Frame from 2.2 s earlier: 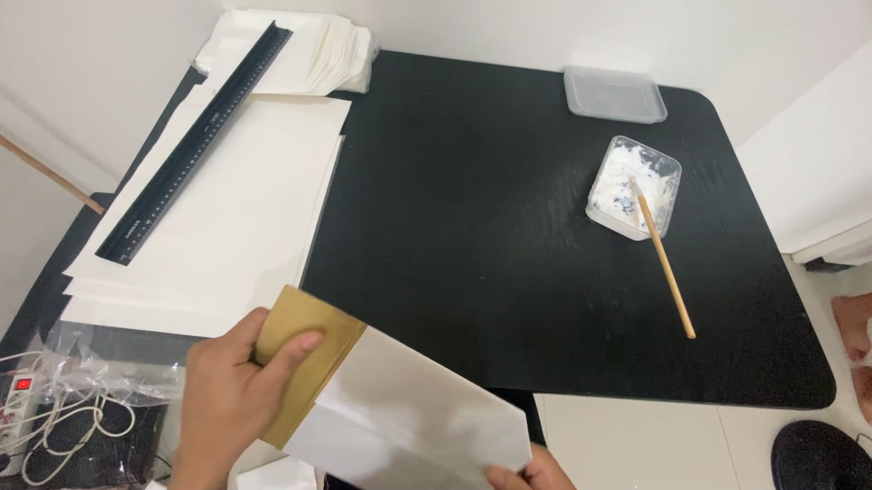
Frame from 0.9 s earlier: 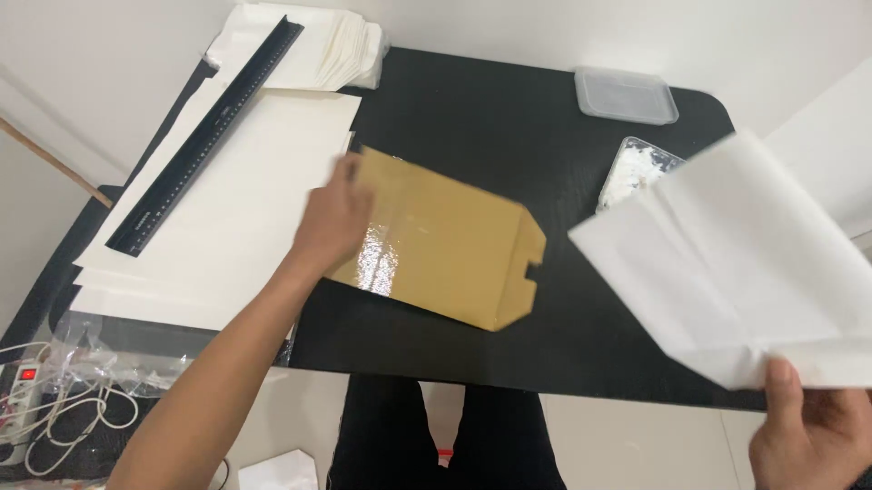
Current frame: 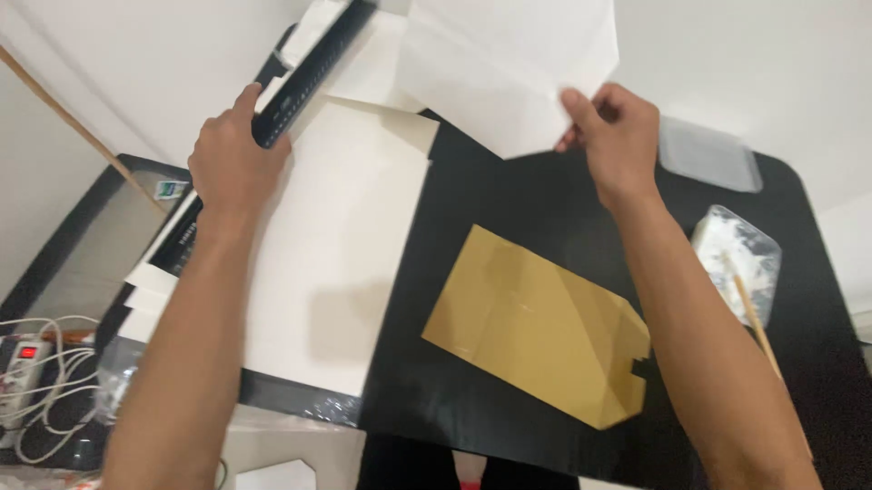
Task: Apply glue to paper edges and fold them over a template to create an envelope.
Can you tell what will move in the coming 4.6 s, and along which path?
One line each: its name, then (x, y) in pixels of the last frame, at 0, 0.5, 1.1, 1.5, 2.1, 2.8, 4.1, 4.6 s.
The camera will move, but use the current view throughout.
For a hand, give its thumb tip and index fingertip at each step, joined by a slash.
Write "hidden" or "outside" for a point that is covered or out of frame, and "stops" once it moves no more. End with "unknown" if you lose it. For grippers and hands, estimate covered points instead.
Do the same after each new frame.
brown cardboard template: (538, 324) (538, 324) (538, 324) (538, 324) (538, 324) (538, 324) (538, 324) (619, 362)
folded white paper envelope: (507, 65) (356, 13) (368, 59) (379, 64) stops
black ruler: (270, 125) (237, 92) (254, 109) (276, 124) (289, 146) (296, 151) (298, 149) (290, 153)
white paper sheet: hidden hidden hidden hidden hidden hidden (426, 298) (450, 292)
left hand: (284, 140)/(255, 89) (252, 108)/(211, 70) (270, 123)/(236, 80) (288, 141)/(260, 103) (302, 160)/(280, 130) (303, 165)/(284, 137) (303, 161)/(288, 133) (488, 294)/(475, 267)
right hand: (563, 94)/(586, 129) (408, 13)/(436, 20) (424, 51)/(426, 55) (404, 83)/(426, 68) (397, 105)/(400, 75) (397, 308)/(373, 301) (482, 374)/(483, 370) (586, 449)/(586, 389)

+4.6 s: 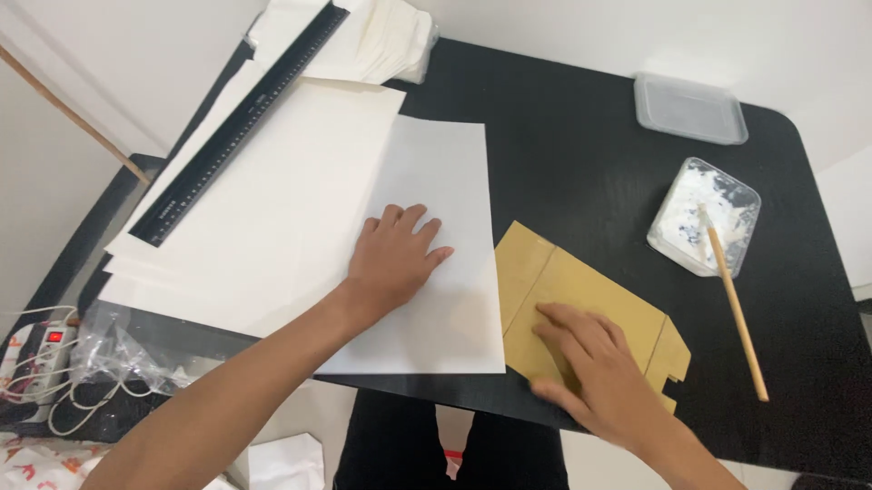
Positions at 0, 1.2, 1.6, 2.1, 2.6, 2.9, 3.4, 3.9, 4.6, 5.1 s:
brown cardboard template: (586, 310) (522, 241) (521, 262) (534, 281) (537, 280) (537, 279) (539, 281) (538, 279) (532, 281) (514, 269)
white paper sheet: (416, 252) (518, 296) (479, 289) stops
left hand: (443, 247)/(433, 224) (471, 315)/(477, 308) (409, 189)/(407, 182) (355, 54)/(364, 40) (345, 57)/(346, 28) (344, 63)/(357, 54) (358, 67)/(362, 50) (359, 76)/(360, 56) (375, 66)/(376, 57) (468, 193)/(463, 194)
right hand: (533, 386)/(535, 331) (493, 288)/(515, 229) (511, 218)/(516, 188) (522, 210)/(521, 179) stops

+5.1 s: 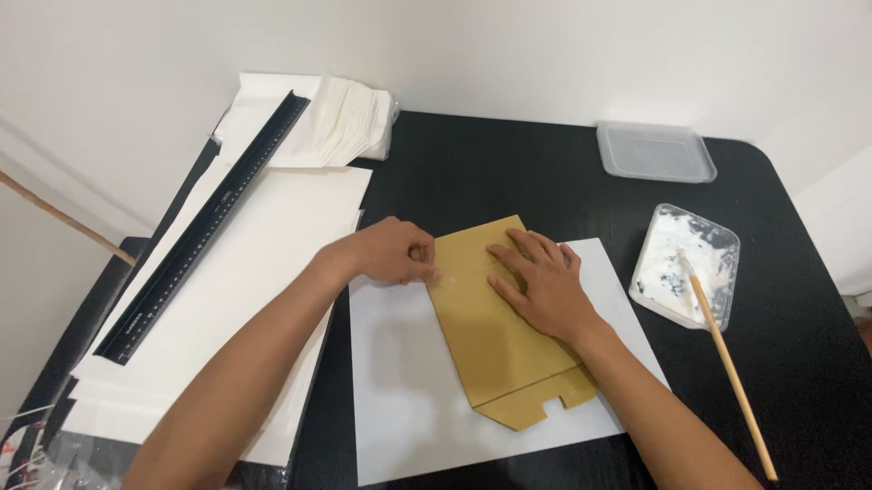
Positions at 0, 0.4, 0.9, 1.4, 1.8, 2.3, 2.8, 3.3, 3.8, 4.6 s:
white paper sheet: (450, 367) (446, 374) (431, 381) (434, 385) (432, 375) stops
left hand: (433, 272)/(430, 271) (454, 320)/(436, 290) (462, 315)/(453, 278) (468, 317)/(453, 282) (468, 317)/(451, 284) (462, 315)/(450, 287) (451, 308)/(445, 289) (431, 297)/(442, 278) (431, 297)/(430, 275) (440, 290)/(435, 288)
right hand: (492, 279)/(490, 251) (499, 280)/(503, 252) (541, 294)/(546, 262) (553, 298)/(550, 271) (542, 310)/(536, 279) (544, 306)/(539, 277) (554, 312)/(537, 282) (575, 299)/(552, 272) (568, 295)/(562, 277) (566, 295)/(565, 291)

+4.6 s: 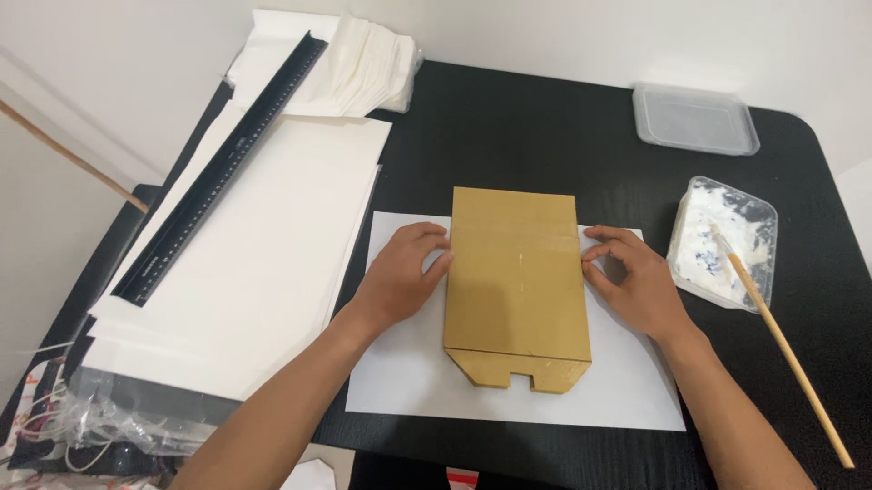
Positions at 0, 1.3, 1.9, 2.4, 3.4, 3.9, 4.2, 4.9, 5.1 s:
left hand: (454, 252)/(449, 249) (324, 116)/(323, 88) (321, 127)/(337, 114) (333, 129)/(345, 125) (332, 129)/(334, 117) (332, 126)/(334, 105) (330, 123)/(307, 76) (335, 131)/(340, 120) (334, 128)/(338, 105)

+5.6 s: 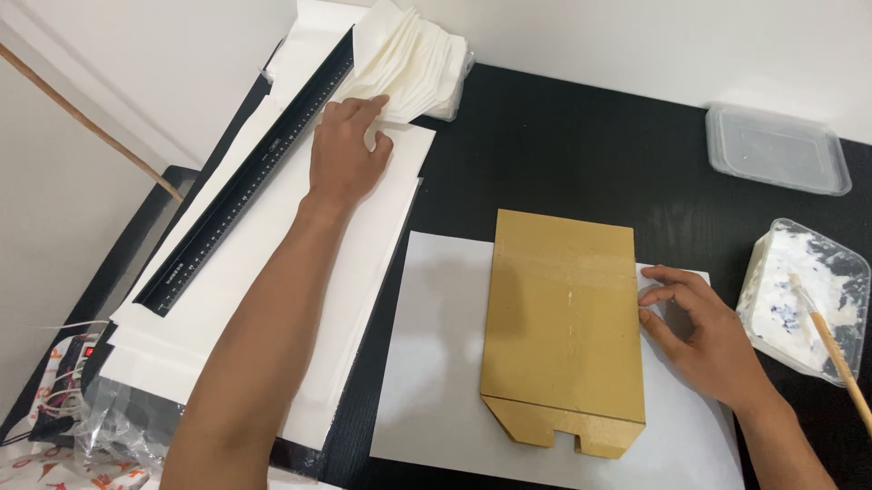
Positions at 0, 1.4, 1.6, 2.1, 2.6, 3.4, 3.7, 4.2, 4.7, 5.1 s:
left hand: (377, 135)/(385, 97) (385, 139)/(397, 126) (375, 135)/(379, 133) (364, 145)/(357, 143) (468, 251)/(470, 242) (492, 295)/(490, 288) (492, 298)/(492, 274) (487, 292)/(493, 269) stops
right hand: (644, 317)/(639, 304) (643, 315)/(638, 302) (643, 315)/(639, 304) (642, 312)/(643, 304) (646, 319)/(645, 306) (651, 321)/(644, 295) (648, 316)/(642, 289) (650, 324)/(644, 291) (647, 321)/(640, 285) (647, 321)/(640, 284)

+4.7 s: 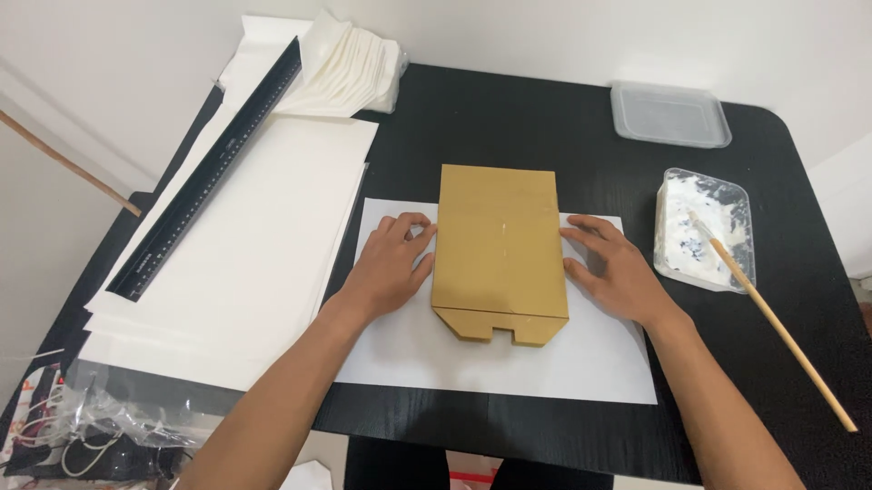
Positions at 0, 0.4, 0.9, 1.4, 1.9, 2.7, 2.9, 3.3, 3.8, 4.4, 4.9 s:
white paper sheet: (422, 313) (422, 313) (422, 313) (422, 313) (422, 313) (423, 309) (423, 310) (423, 306) (466, 323) (505, 311) (503, 309)
left hand: (433, 253)/(435, 229) (431, 254)/(435, 229) (432, 253)/(435, 228) (434, 254)/(435, 229) (434, 254)/(435, 229) (424, 254)/(413, 213) (421, 254)/(414, 208) (403, 256)/(397, 210) (511, 249)/(476, 235) (534, 276)/(516, 254) (490, 279)/(503, 260)

